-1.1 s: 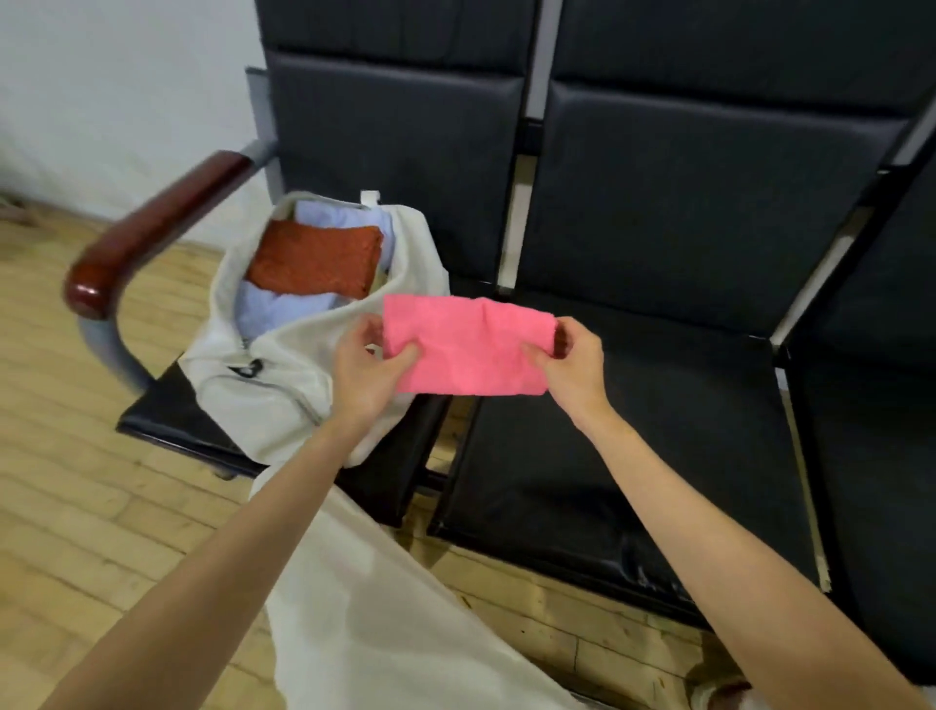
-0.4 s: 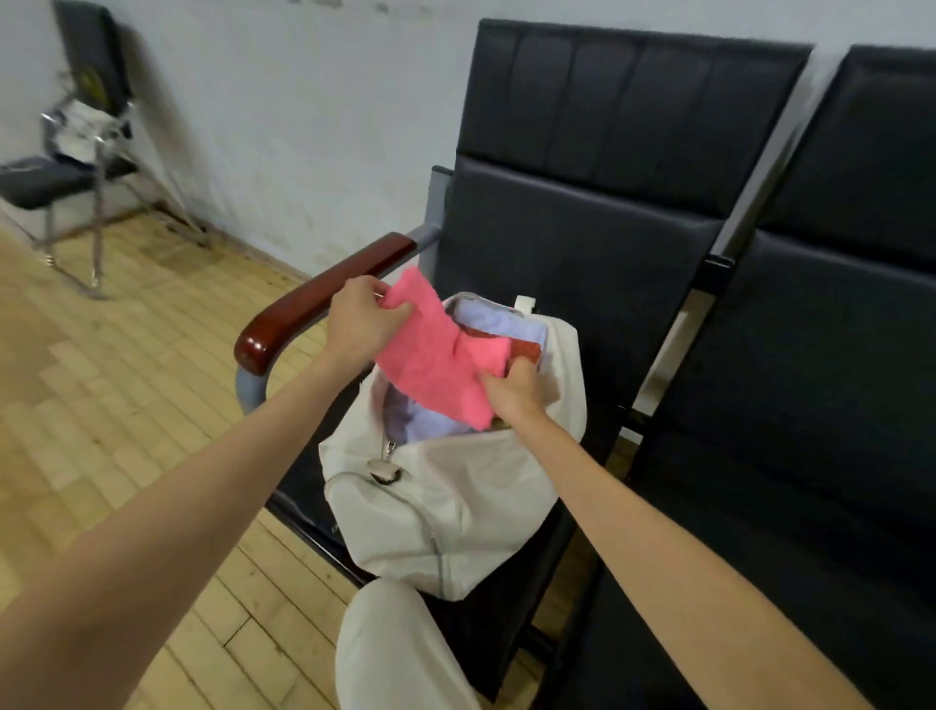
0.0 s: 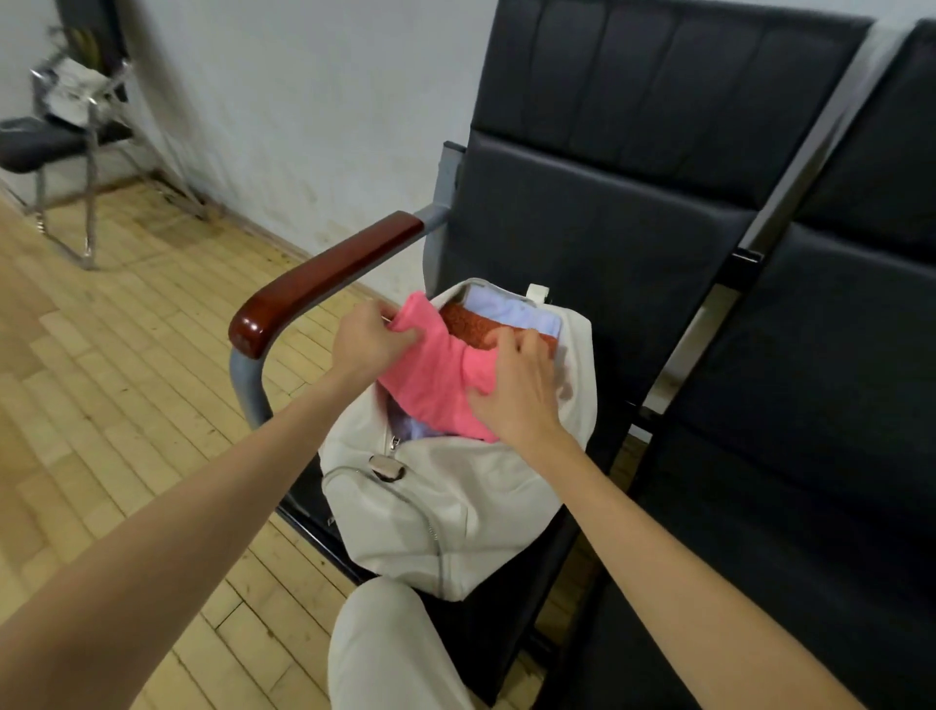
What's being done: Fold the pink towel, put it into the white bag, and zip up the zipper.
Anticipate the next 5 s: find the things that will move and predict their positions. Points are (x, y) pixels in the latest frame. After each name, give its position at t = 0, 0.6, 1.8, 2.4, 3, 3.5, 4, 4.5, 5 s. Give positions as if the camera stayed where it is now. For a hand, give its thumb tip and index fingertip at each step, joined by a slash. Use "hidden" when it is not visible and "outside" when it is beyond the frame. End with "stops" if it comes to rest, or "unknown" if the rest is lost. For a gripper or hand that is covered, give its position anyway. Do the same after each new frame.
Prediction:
pink towel: (437, 373) (449, 371) (436, 402) (468, 399) (463, 400) (456, 396) (438, 382) stops
white zippered bag: (453, 451) (454, 448) (452, 446) (470, 451) (465, 450) (461, 438) (464, 433) (493, 414) (475, 398)
left hand: (417, 328)/(403, 332) (403, 334)/(388, 352) (376, 347)/(371, 359) (473, 422)/(486, 369) (475, 420)/(487, 372) (479, 384)/(483, 382) (457, 401)/(443, 409) (498, 324)/(507, 320) (490, 341)/(505, 319)
right hand: (471, 385)/(491, 345) (437, 379)/(457, 360) (420, 408)/(409, 412) (532, 460)/(519, 461) (511, 463)/(510, 458) (511, 416)/(519, 424) (522, 372)/(507, 358) (559, 327)/(567, 333) (560, 308)/(567, 318)

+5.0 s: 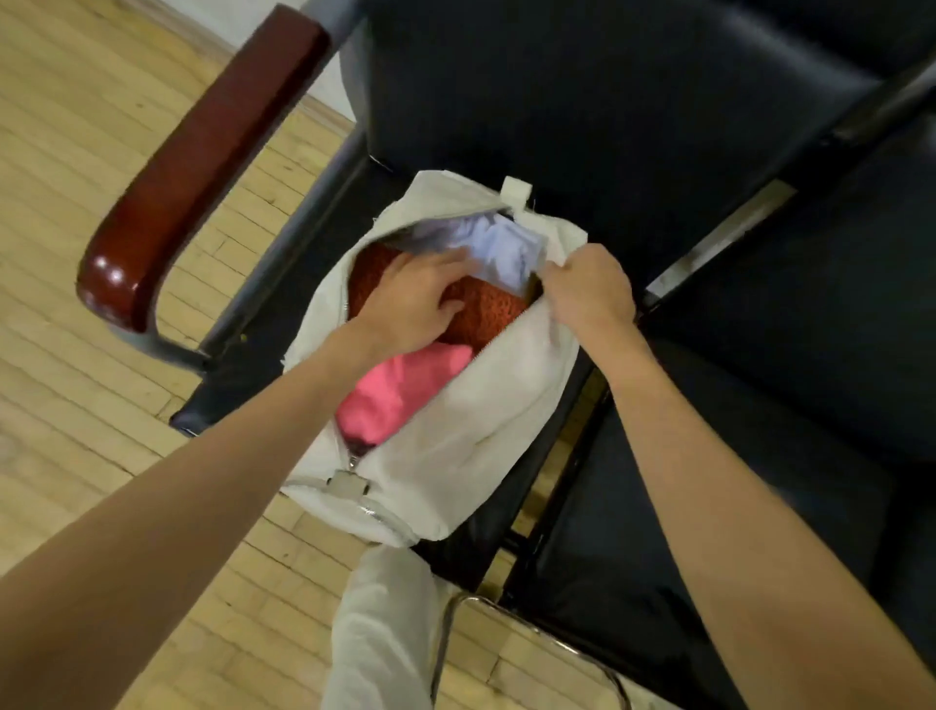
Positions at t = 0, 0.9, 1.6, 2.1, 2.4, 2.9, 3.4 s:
white zippered bag: (439, 359) (405, 331) (414, 342) (407, 339) (400, 339) (404, 341) (422, 327)
left hand: (453, 305)/(472, 261) (355, 289)/(366, 283) (333, 474)/(338, 507) (315, 504)/(308, 524) (291, 520)/(283, 541) (351, 386)/(330, 374) (376, 379)/(361, 373)
right hand: (549, 261)/(558, 285) (448, 258)/(447, 279) (352, 429)/(344, 433) (322, 486)/(333, 486) (319, 432)/(335, 434) (396, 311)/(399, 314) (475, 192)/(480, 199)

